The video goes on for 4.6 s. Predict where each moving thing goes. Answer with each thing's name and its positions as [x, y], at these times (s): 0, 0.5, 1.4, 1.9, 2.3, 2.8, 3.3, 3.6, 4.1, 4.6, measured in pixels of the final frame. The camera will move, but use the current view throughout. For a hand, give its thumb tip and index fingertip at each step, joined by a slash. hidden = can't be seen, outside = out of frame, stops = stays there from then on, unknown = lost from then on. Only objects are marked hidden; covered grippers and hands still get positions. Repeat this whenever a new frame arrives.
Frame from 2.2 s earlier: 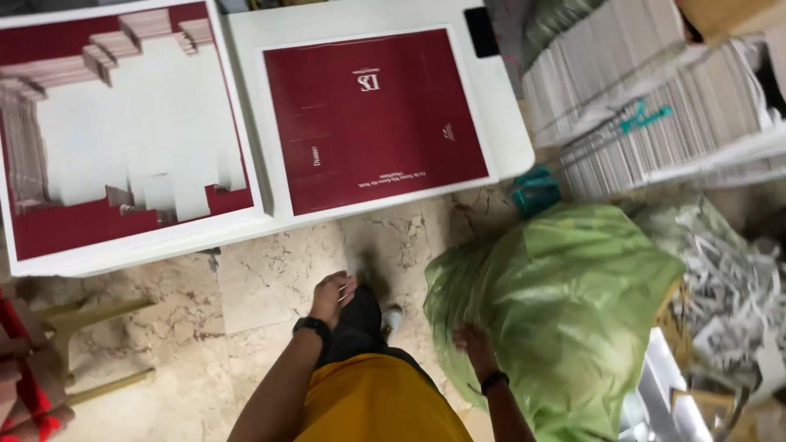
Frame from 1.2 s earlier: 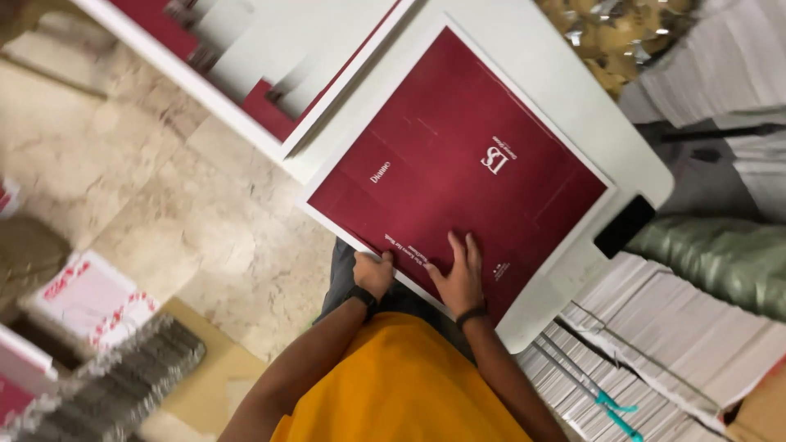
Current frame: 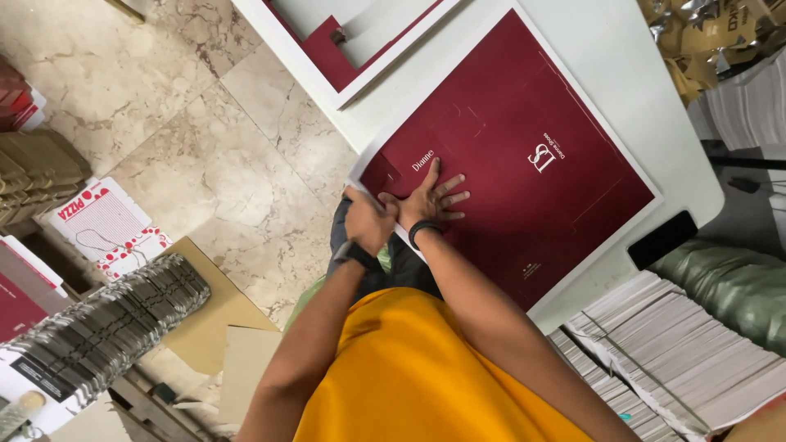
stack of maroon die-cut shoe box blanks: [504, 187] [504, 190] [510, 184] [473, 177] [483, 179] [498, 191] [486, 187] stops
maroon and white cardboard offcut frames: [485, 68] [486, 72] [480, 62] [464, 44] [483, 46] [496, 60] [486, 60] stops
left hand: [388, 202]/[353, 190] [390, 192]/[362, 154] [385, 189]/[368, 131] [452, 231]/[487, 191] [466, 304]/[526, 274] stops
right hand: [384, 196]/[440, 160] [384, 199]/[439, 163] [429, 195]/[452, 178] [509, 328]/[492, 319] [488, 330]/[471, 314] [502, 329]/[486, 325] [488, 325]/[469, 330] [493, 327]/[473, 337] [499, 316]/[485, 319] [515, 317]/[511, 315]

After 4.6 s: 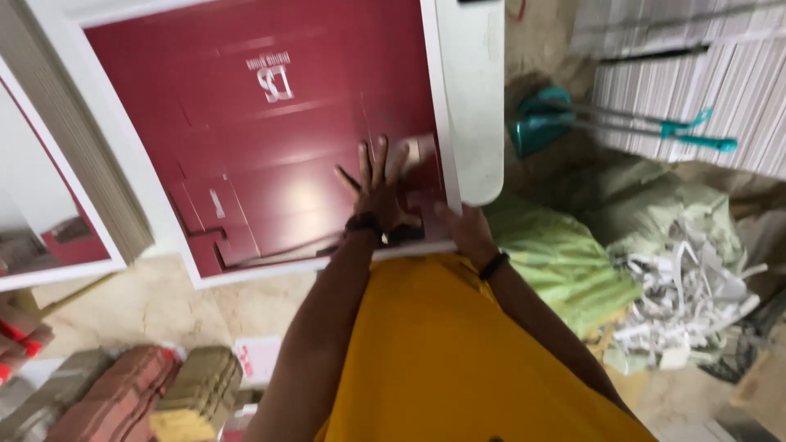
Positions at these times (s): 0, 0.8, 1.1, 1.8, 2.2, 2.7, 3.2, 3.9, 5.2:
stack of maroon die-cut shoe box blanks: [285, 141] [286, 134] [285, 132] [291, 131] [284, 130] [299, 128] [318, 135] [288, 129] [299, 136]
maroon and white cardboard offcut frames: [129, 86] [128, 84] [125, 82] [75, 102] [134, 98] [141, 85] [159, 92] [161, 92] [157, 103]
left hand: [413, 218]/[405, 144] [425, 153]/[364, 77] [427, 154]/[359, 81] [399, 137]/[372, 101] [269, 124]/[230, 104] [140, 101]/[146, 118] [153, 143]/[156, 144] [187, 177]/[179, 176] [178, 168]/[190, 177]
right hand: [434, 194]/[443, 185] [424, 108]/[433, 130] [397, 106]/[405, 114] [362, 123]/[368, 109] [434, 98]/[442, 93] [358, 84]/[370, 79] [232, 87]/[241, 102] [192, 171]/[221, 185] [196, 199]/[225, 207]

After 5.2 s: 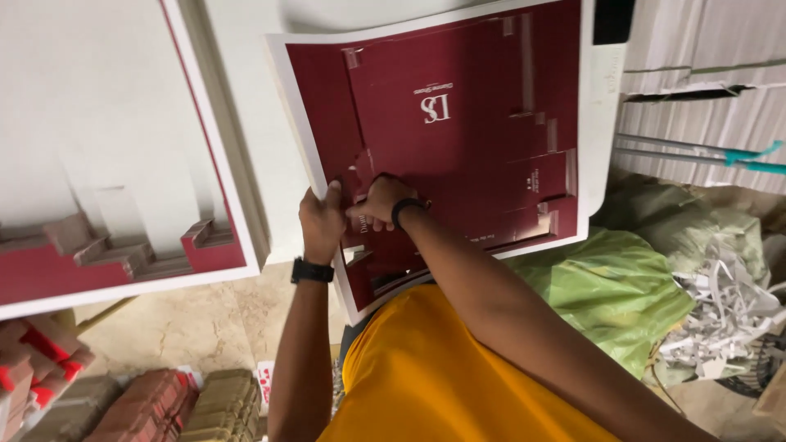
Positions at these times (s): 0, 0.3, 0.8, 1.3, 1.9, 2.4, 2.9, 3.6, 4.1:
maroon and white cardboard offcut frames: [322, 123] [346, 101] [315, 120] [348, 119] [425, 110] [331, 165] outside outside outside
left hand: [331, 184]/[337, 193] [337, 195]/[339, 204] [325, 180]/[298, 181] [335, 184]/[329, 186] [340, 173]/[329, 154] [371, 215]/[338, 200] outside [24, 396]/outside [23, 330]/[8, 344]
right hand: [346, 214]/[367, 223] [351, 211]/[368, 223] [541, 203]/[552, 188] [568, 225]/[572, 191] [742, 152]/[772, 123] [592, 186]/[597, 161] [548, 157]/[560, 128] outside outside

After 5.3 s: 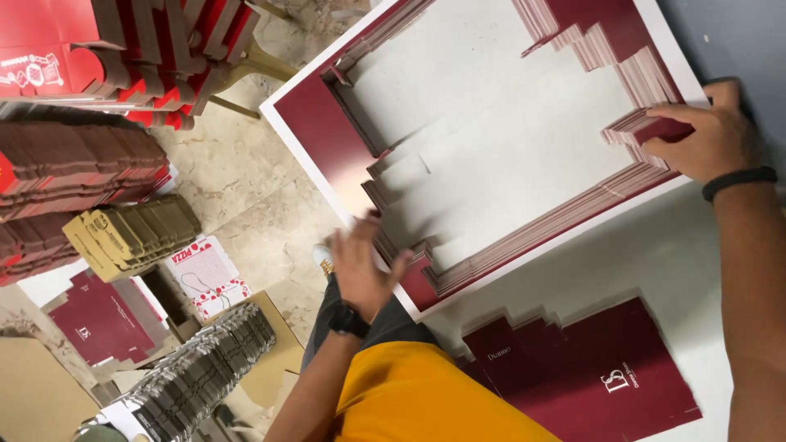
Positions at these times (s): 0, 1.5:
maroon and white cardboard offcut frames: [329, 141] [336, 122]
left hand: [410, 250]/[377, 219] [352, 103]/[280, 73]

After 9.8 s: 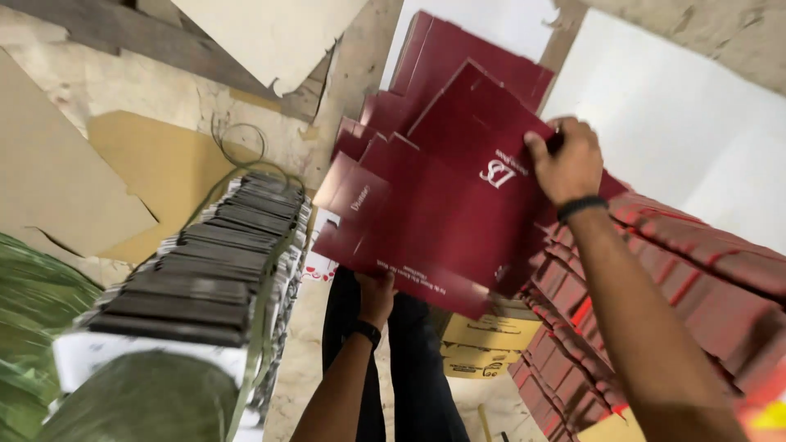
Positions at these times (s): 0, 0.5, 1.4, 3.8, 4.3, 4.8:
stack of maroon die-cut shoe box blanks: [448, 196] [429, 143] [445, 136] outside hidden hidden
left hand: [394, 268]/[363, 260] [381, 232]/[371, 233] [330, 156]/[346, 117] unknown

